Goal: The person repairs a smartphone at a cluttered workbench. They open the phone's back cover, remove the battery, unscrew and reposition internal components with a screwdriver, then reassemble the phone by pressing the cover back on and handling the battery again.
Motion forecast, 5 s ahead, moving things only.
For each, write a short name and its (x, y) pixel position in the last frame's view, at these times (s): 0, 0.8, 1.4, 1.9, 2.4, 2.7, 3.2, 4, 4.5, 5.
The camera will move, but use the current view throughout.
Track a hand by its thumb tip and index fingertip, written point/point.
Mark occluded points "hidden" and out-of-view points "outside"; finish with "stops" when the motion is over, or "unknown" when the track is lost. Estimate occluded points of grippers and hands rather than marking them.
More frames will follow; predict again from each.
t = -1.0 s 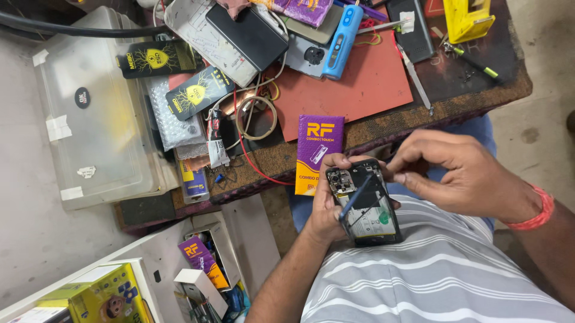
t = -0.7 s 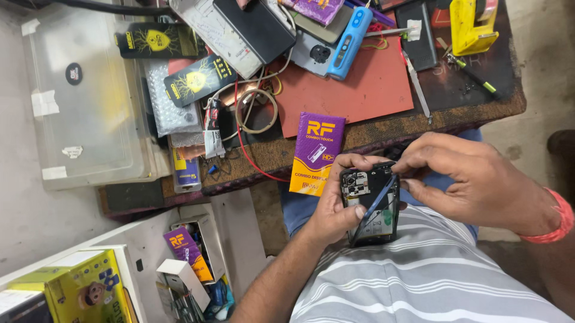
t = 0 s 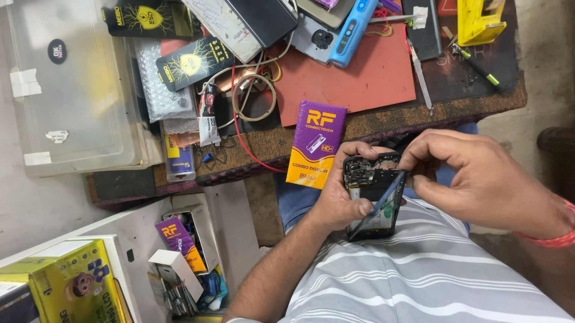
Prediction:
opened smartphone with exposed battery: (372, 199) (372, 203) (365, 193) (362, 188) (347, 161) (356, 139) (349, 148) (340, 136) (286, 165) (318, 177)
thin blue-black phone frame: (376, 205) (365, 201) (351, 196) (302, 230) (296, 160) (296, 155) (344, 21) (364, 17) stops
black motherboard cover plate: (370, 172) (362, 167) (375, 90) (397, 97) (381, 67) (303, 164) outside (380, 191) (376, 153) (354, 143)
purple and orange RF display box: (316, 144) (316, 144) (316, 144) (316, 144) (316, 144) (316, 144) (316, 144) (293, 163) (343, 104) (294, 79)
left hand: (364, 204)/(370, 155) (363, 194)/(361, 150) (337, 170)/(356, 148) (319, 173)/(350, 138) (344, 141)/(337, 113) (346, 122)/(344, 107) (315, 109)/(342, 99) (287, 100)/(324, 86) (220, 135)/(253, 108) (266, 145)/(298, 128)
right hand: (416, 183)/(410, 170) (389, 179)/(383, 161) (404, 101)/(385, 85) (414, 112)/(406, 91) (368, 146)/(393, 78) (332, 186)/(326, 175) (372, 68)/(399, 20) (357, 172)/(351, 168) (352, 120)/(357, 139) (367, 136)/(362, 115)

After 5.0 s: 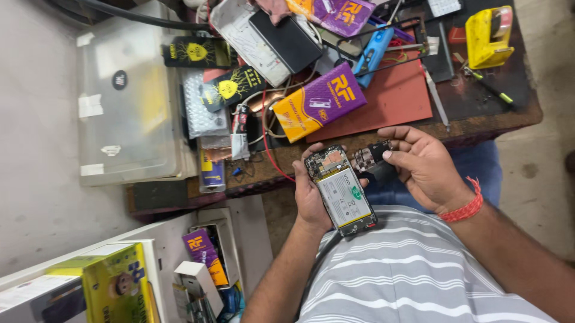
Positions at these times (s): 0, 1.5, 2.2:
opened smartphone with exposed battery: (341, 192) (393, 186) (383, 169)
black motherboard cover plate: (375, 160) (387, 162) (376, 152)
left hand: (292, 161)/(322, 146) (380, 158)/(384, 144) (383, 148)/(378, 136)
right hand: (387, 153)/(382, 134) (404, 153)/(406, 138) (391, 143)/(392, 133)

